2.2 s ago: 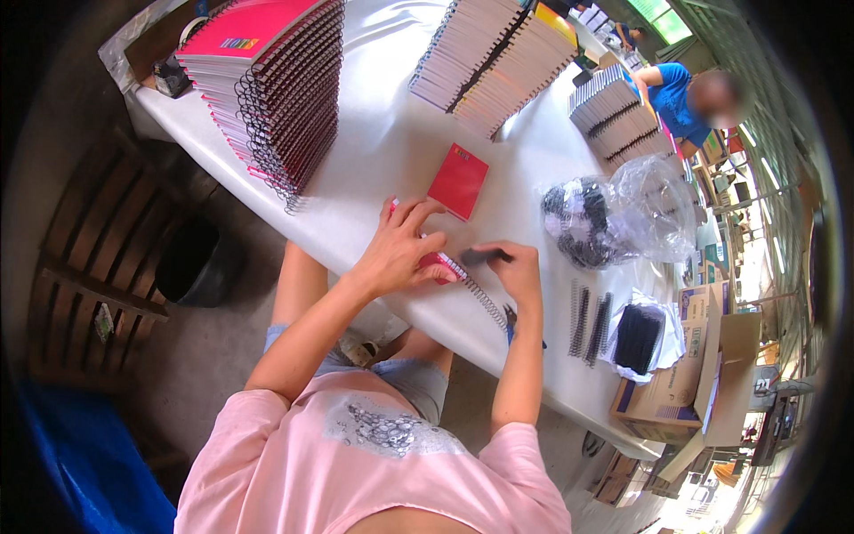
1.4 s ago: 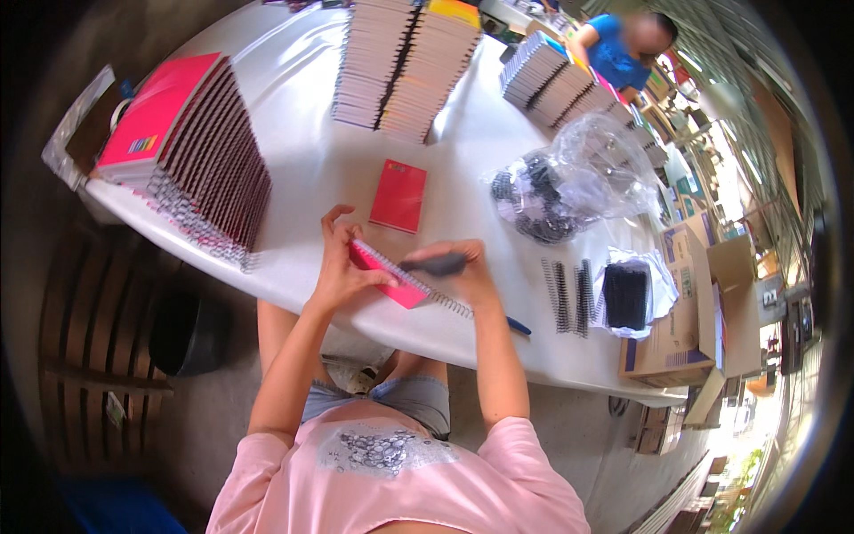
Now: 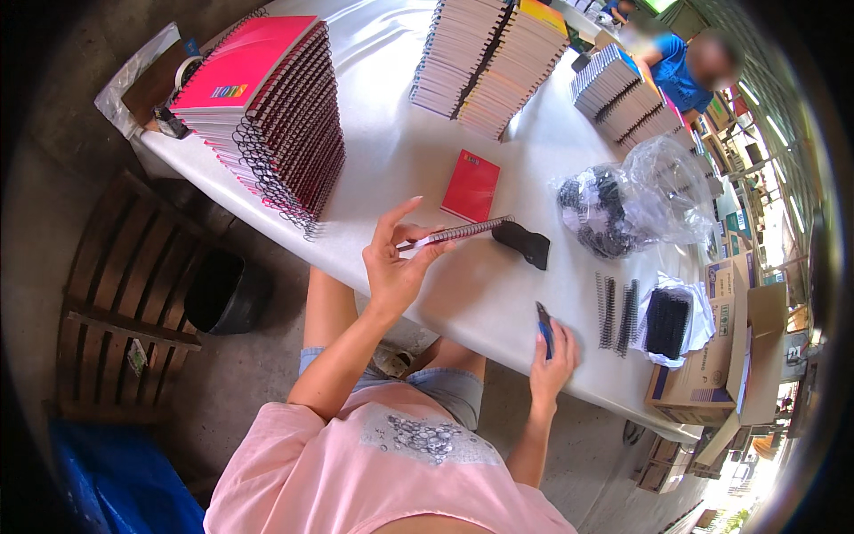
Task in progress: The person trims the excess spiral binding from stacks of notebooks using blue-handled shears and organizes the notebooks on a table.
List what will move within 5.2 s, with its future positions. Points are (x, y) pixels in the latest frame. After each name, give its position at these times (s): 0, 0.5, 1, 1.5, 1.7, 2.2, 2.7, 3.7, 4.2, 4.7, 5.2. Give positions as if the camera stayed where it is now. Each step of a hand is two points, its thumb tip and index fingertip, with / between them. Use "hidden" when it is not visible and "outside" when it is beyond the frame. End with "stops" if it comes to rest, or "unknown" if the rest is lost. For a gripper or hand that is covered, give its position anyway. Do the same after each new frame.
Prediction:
pink notebook: (447, 236) (448, 223) (449, 219) (441, 226) (461, 232) (431, 148) (273, 50) (243, 61) stops
pink notebook: (470, 186) (470, 186) (470, 186) (470, 186) (470, 186) (470, 186) (470, 186) (470, 186) (507, 155) (460, 264) (453, 259)
blue-handled shears: (546, 330) (481, 289) (465, 291) (475, 295) (522, 308) (526, 314) stops
black spiral coil: (458, 232) (464, 221) (460, 220) (453, 215) (472, 209) (406, 109) (315, 79) (285, 62) stops
black spiral coil: (600, 310) (600, 310) (600, 310) (600, 310) (600, 310) (600, 310) (600, 310) (600, 310) (600, 310) (600, 310) (603, 276)
left hand: (445, 246)/(415, 200) (436, 251)/(418, 214) (434, 252)/(413, 215) (427, 235)/(393, 201) (404, 218)/(381, 190) (284, 210)/(228, 167) (231, 117)/(181, 94) (173, 160)/(115, 148) (447, 265)/(439, 222) (483, 288)/(461, 252) (474, 275)/(455, 254)
right hand: (539, 336)/(553, 321) (464, 302)/(495, 267) (452, 300)/(478, 270) (469, 309)/(473, 284) (502, 312)/(529, 292) (486, 138)/(510, 93) (226, 6)/(187, 17) (499, 190)/(533, 179) (490, 181)/(528, 141) (566, 289)/(588, 261) (597, 282)/(603, 258)

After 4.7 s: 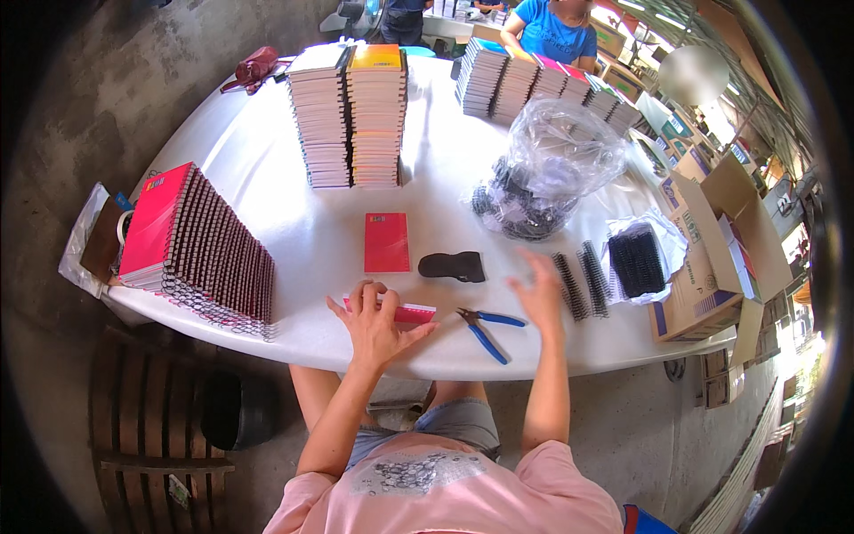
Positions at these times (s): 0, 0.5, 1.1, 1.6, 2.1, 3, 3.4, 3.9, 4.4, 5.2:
pink notebook: (396, 312) (388, 311) (384, 312) (380, 311) (377, 315) (386, 318) (390, 319) (395, 315) (388, 301) (355, 301)
black rubber pad: (451, 267) (451, 267) (451, 267) (451, 267) (463, 296) (427, 305) (378, 299) (364, 298) (372, 306) (372, 306)
blue-handled shears: (487, 328) (487, 328) (487, 328) (487, 328) (487, 328) (487, 328) (487, 328) (487, 328) (498, 321) (382, 347)
black spiral coil: (560, 287) (540, 259) (453, 311) (449, 313) (451, 317) (421, 312) (413, 312) (417, 306) (394, 289) (367, 284)
left hand: (432, 322)/(397, 301) (420, 315)/(393, 305) (423, 315)/(396, 304) (428, 318)/(395, 301) (429, 323)/(395, 304) (418, 324)/(385, 297) (415, 323)/(366, 287) (414, 321)/(364, 283) (384, 300)/(375, 290) (366, 313)/(350, 299)
right hand: (515, 287)/(523, 252) (542, 266)/(536, 242) (444, 313)/(438, 300) (440, 321)/(431, 296) (456, 293)/(443, 284) (437, 296)/(423, 287) (424, 291)/(409, 281) (431, 274)/(420, 262) (486, 340)/(495, 314) (404, 348)/(388, 330)

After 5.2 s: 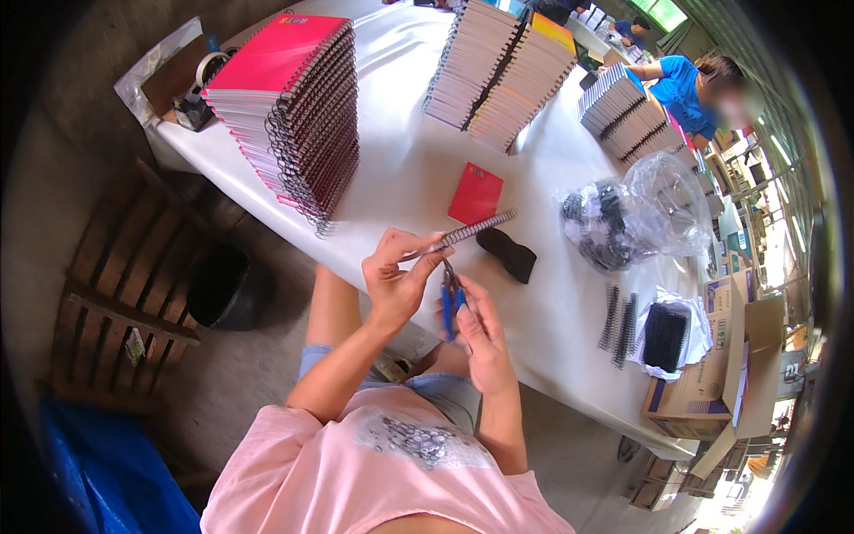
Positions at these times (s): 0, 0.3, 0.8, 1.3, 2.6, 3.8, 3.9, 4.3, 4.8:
pink notebook: (451, 240) (469, 238) (349, 63) (287, 59) (267, 54) stops
pink notebook: (475, 195) (475, 195) (475, 195) (475, 195) (477, 207) (462, 272) stops
blue-handled shears: (452, 296) (534, 329) (541, 334) (546, 338) stops
black spiral coil: (471, 230) (479, 215) (281, 22) (321, 68) (304, 69) stops
black spiral coil: hidden hidden hidden hidden hidden (623, 326) (623, 326) (633, 308) (525, 301)
left hand: (446, 256)/(441, 235) (421, 224)/(415, 203) (244, 114)/(215, 83) (244, 69)/(237, 60) (463, 244)/(456, 210) (474, 297)/(479, 270) (484, 299)/(478, 273) stops
right hand: (470, 307)/(456, 283) (512, 326)/(536, 302) (462, 38)/(463, 18) (345, 4)/(336, 9) (472, 182)/(516, 166) (579, 297)/(593, 283) (607, 305)/(618, 298) (633, 307)/(637, 289) (512, 298)/(514, 282)

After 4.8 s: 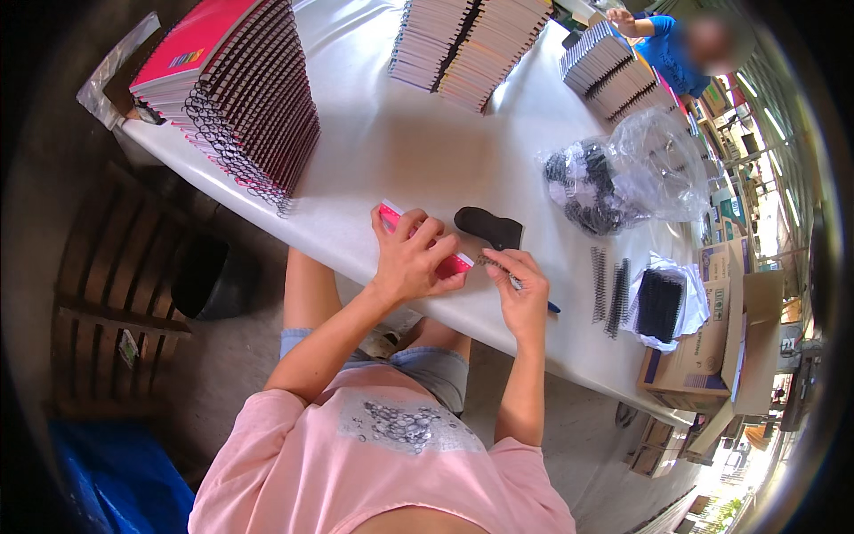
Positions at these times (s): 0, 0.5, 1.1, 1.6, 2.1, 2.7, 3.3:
pink notebook: (426, 242) (419, 242) (413, 247) (409, 244) (418, 251) (408, 254) (414, 242)
black rubber pad: (488, 227) (488, 227) (483, 228) (479, 251) (478, 227) (424, 238) (451, 228)
black spiral coil: (500, 270) (483, 278) (484, 294) (473, 275) (472, 267) (451, 265) (445, 237)
left hand: (460, 269)/(445, 245) (462, 269)/(440, 243) (463, 273)/(434, 236) (460, 272)/(432, 236) (454, 266)/(426, 232) (444, 264)/(403, 201) (427, 236)/(405, 216)
right hand: (488, 267)/(489, 249) (481, 268)/(472, 251) (502, 240)/(494, 210) (487, 260)/(480, 247) (484, 239)/(472, 221) (453, 227)/(437, 212) (532, 246)/(554, 217)

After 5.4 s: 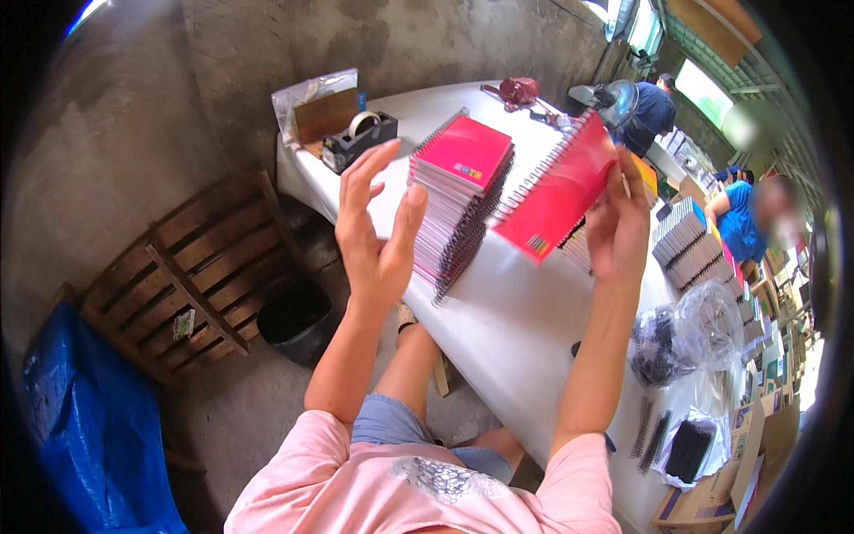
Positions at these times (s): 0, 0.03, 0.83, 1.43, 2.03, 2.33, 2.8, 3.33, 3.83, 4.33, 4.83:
pink notebook: (558, 187) (566, 177) (470, 150) (471, 148) (471, 152) (469, 157) (504, 189) (496, 190) (486, 192) (475, 193) (475, 193)
stack of pink spiral notebooks: (456, 203) (456, 203) (458, 202) (459, 200) (457, 207) (460, 219) (482, 251) (489, 283) (500, 306) stops
blue-handled shears: (607, 441) (607, 441) (607, 441) (607, 441) (607, 441) (607, 441) (607, 441) (607, 441) (596, 434) (492, 384) (476, 373)
black spiral coil: (540, 171) (554, 168) (499, 196) (501, 185) (505, 175) (491, 181) (514, 205) hidden hidden hidden hidden
left hand: (420, 192)/(391, 151) (413, 178)/(385, 139) (440, 169)/(424, 130) (428, 160)/(426, 133) (412, 245)/(411, 233) (413, 260)/(415, 249) (425, 282)/(431, 263) (406, 284)/(428, 263) (437, 340)/(426, 327) (432, 343)/(427, 340) (430, 345)/(428, 343)
right hand: (625, 172)/(622, 151) (627, 153)/(620, 132) (535, 126)/(508, 116) (533, 128)/(500, 125) (473, 261)/(480, 237) (475, 277)/(483, 258) (492, 313)/(501, 296) (536, 364)/(556, 332) (584, 438)/(603, 423) (473, 386)/(488, 369) (466, 371)/(471, 366)

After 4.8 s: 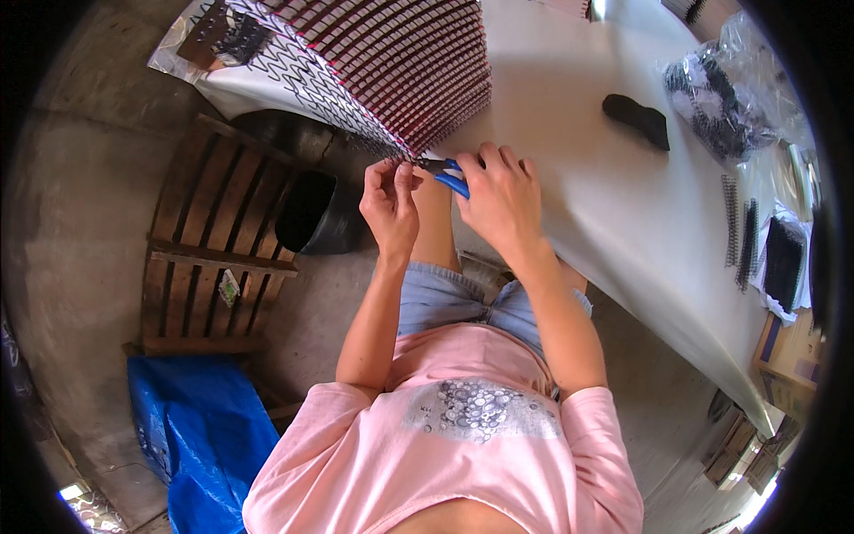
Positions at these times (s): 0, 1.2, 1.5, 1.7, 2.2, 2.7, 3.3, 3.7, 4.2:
blue-handled shears: (447, 171) (456, 172) (456, 163) (447, 165) (461, 160) (447, 161) (450, 164) (458, 169) (470, 163)
left hand: (404, 165)/(403, 165) (395, 182)/(397, 173) (374, 168)/(396, 160) (391, 159)/(389, 157) (397, 164)/(396, 155) (393, 161)/(393, 153) (391, 167)/(397, 157) (378, 176)/(398, 160) (370, 160)/(392, 153)
right hand: (465, 179)/(469, 170) (472, 183)/(470, 164) (465, 176)/(469, 146) (458, 177)/(458, 155) (472, 172)/(472, 142) (460, 173)/(460, 146) (455, 171)/(458, 152) (462, 176)/(462, 157) (483, 175)/(484, 143)

